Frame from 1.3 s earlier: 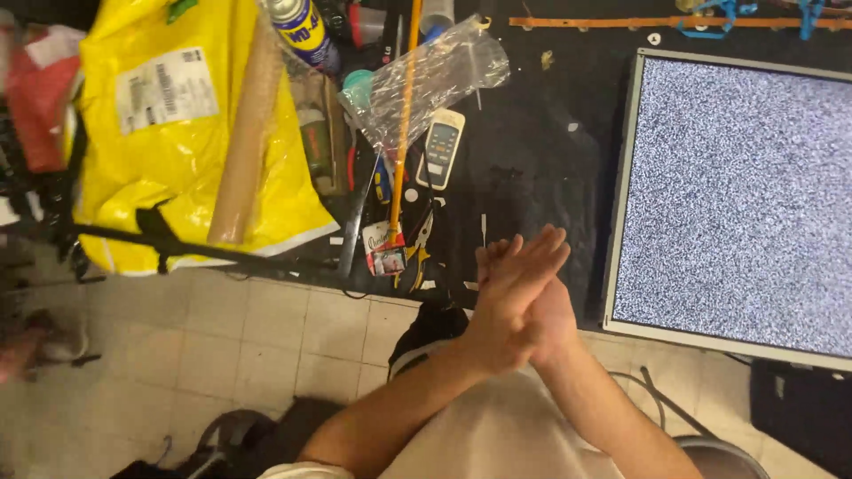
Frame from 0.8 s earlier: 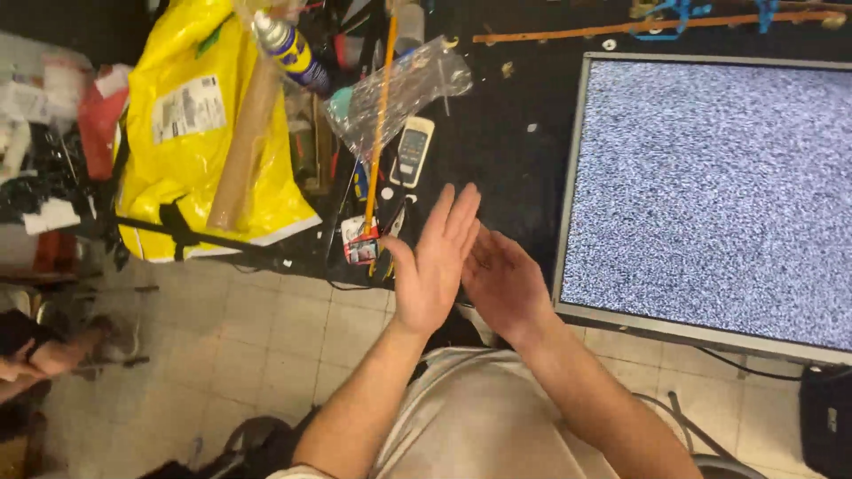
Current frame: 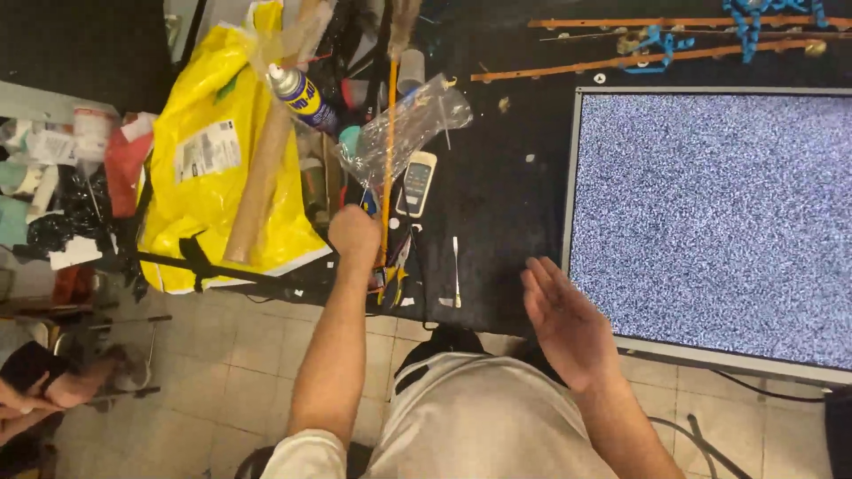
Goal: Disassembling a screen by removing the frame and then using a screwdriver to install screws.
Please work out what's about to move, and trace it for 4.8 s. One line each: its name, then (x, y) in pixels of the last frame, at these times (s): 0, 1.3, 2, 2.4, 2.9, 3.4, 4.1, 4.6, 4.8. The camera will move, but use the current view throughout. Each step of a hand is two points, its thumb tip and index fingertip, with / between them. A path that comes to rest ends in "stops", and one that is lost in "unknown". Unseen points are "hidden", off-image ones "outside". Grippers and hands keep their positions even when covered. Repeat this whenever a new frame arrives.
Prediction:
blue and yellow screwdriver: (369, 201) (461, 331) (391, 342) (386, 356) (443, 325) (479, 294) (497, 270) (486, 246) (486, 264)
left hand: (374, 215)/(364, 221) (428, 341)/(423, 319) (356, 347)/(364, 323) (374, 350)/(388, 353) (429, 324)/(443, 323) (468, 287)/(476, 290) (487, 261)/(495, 266) (481, 246)/(490, 249) (482, 263)/(490, 267)
right hand: (569, 282)/(546, 261) (547, 320)/(522, 314) (467, 363)/(448, 337) (456, 348)/(443, 328) (499, 320)/(490, 300) (528, 298)/(521, 279) (533, 272)/(541, 259) (528, 281)/(530, 276) (546, 302)/(543, 296)

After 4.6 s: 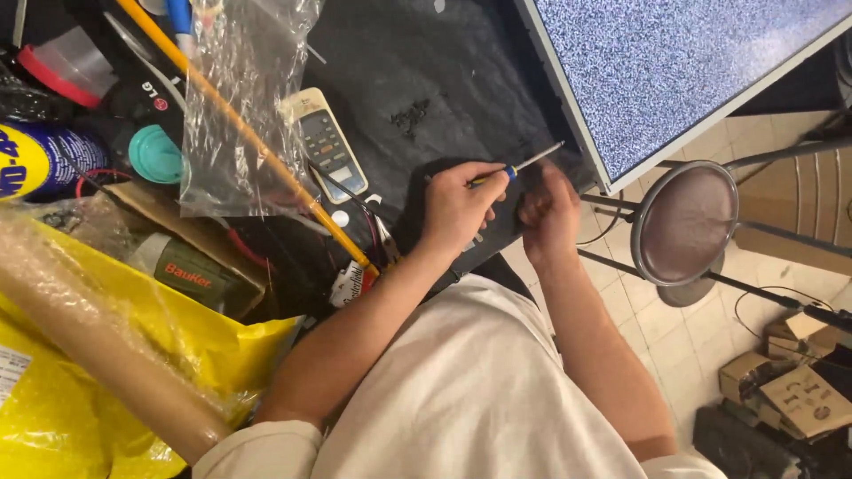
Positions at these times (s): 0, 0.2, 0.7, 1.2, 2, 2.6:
blue and yellow screwdriver: (510, 172) (522, 190) (535, 197) (539, 202) (537, 204) (533, 210)
left hand: (507, 177)/(503, 169) (519, 194)/(514, 187) (532, 201)/(527, 193) (536, 194)/(540, 206) (554, 211)/(534, 188) (538, 231)/(522, 203)
right hand: (549, 169)/(538, 160) (583, 177)/(564, 171) (611, 182)/(593, 189) (608, 179)/(595, 199) (561, 182)/(551, 192) (562, 180)/(555, 198)

